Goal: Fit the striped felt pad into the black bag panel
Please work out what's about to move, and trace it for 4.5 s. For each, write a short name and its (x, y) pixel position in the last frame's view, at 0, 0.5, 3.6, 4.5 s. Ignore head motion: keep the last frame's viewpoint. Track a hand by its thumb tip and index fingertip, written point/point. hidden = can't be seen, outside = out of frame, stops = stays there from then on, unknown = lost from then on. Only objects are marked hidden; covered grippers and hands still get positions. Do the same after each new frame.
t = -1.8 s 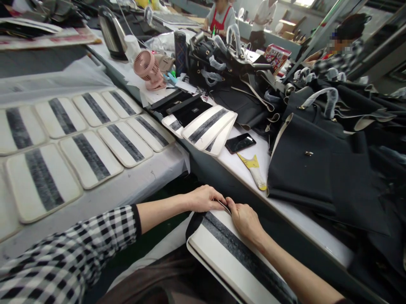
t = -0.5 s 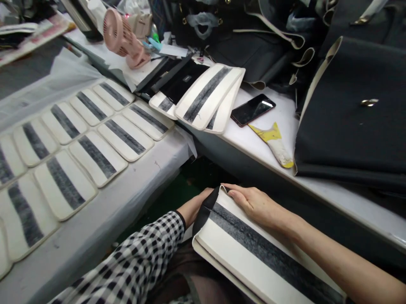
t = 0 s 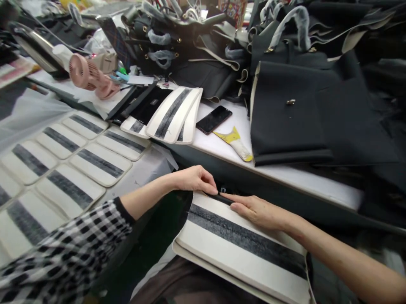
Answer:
white felt pad with dark stripe: (244, 241) (243, 238) (246, 250) (243, 246)
black bag panel: (223, 199) (239, 204) outside outside
left hand: (217, 191)/(215, 190) (214, 199)/(210, 196) (284, 291)/(277, 296) (263, 294)/(267, 286)
right hand: (232, 206)/(222, 195) (278, 222)/(263, 210) unknown

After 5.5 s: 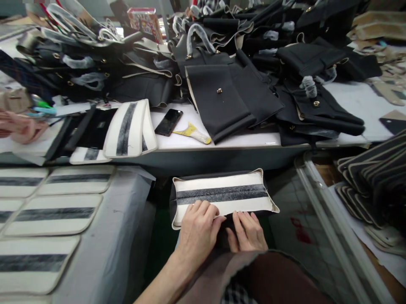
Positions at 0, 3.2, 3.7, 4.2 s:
white felt pad with dark stripe: (222, 196) (221, 185) (222, 189) (218, 193)
black bag panel: (223, 236) hidden hidden (204, 178)

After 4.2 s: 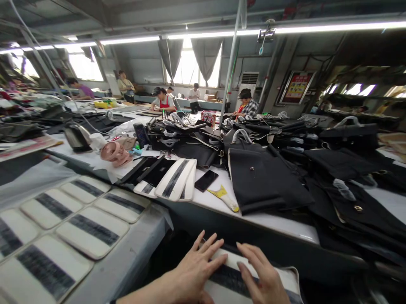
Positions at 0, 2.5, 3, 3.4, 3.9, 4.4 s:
white felt pad with dark stripe: (238, 280) hidden hidden (234, 299) (232, 290) (236, 291)
black bag panel: (232, 250) hidden hidden outside outside outside
yellow scraper tool: (224, 197) hidden hidden hidden outside outside
left hand: outside/(230, 257) outside unknown

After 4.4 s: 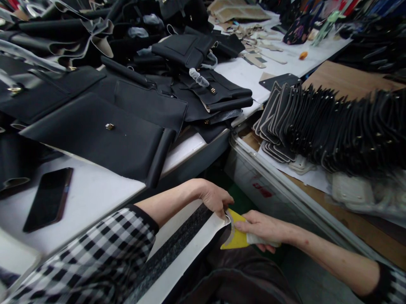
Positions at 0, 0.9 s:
yellow scraper tool: (244, 233) (232, 234)
left hand: (225, 223)/(234, 207) (219, 218)/(229, 215)
right hand: (234, 224)/(244, 239) (224, 221)/(227, 240)

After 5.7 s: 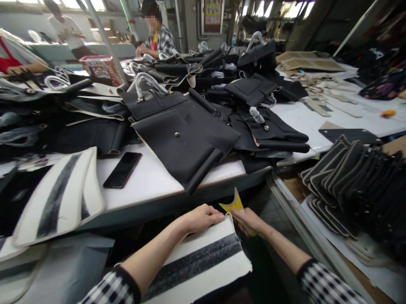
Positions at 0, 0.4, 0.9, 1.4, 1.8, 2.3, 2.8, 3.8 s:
black bag panel: (225, 291) (227, 290) (226, 288) (224, 292) (215, 297) (206, 300) (206, 295) outside
yellow scraper tool: (237, 210) (240, 213) (238, 212) (239, 217) (239, 224) (240, 233) (244, 217) (214, 231)
left hand: (227, 217)/(222, 228) (226, 221)/(220, 198) (227, 218)/(226, 216) (227, 218)/(220, 225) (229, 220)/(219, 225) (224, 212)/(224, 221) (225, 219)/(225, 218) (115, 235)/(126, 242)
right hand: (238, 208)/(241, 231) (233, 212)/(239, 218) (222, 200)/(233, 204) (223, 205)/(233, 210) (223, 208)/(232, 215) (227, 214)/(235, 225) (249, 202)/(230, 210) (203, 220)/(217, 220)

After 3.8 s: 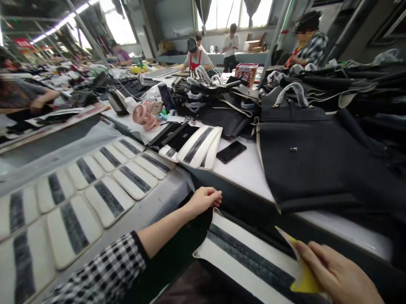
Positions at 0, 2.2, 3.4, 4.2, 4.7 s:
white felt pad with dark stripe: (254, 263) (235, 251) (233, 247) (239, 253) (240, 257)
black bag panel: (225, 285) (200, 236) (204, 215) (208, 212) (201, 229)
yellow scraper tool: (306, 272) (218, 200) (221, 203) (223, 210) (228, 221)
left hand: (227, 193)/(224, 201) (203, 198)/(206, 204) (209, 211)/(207, 221) (209, 213)/(208, 219) (208, 209)/(213, 218)
right hand: (300, 249)/(310, 265) (199, 204)/(211, 202) (201, 201)/(215, 203) (204, 200)/(218, 207) (208, 204)/(221, 215)

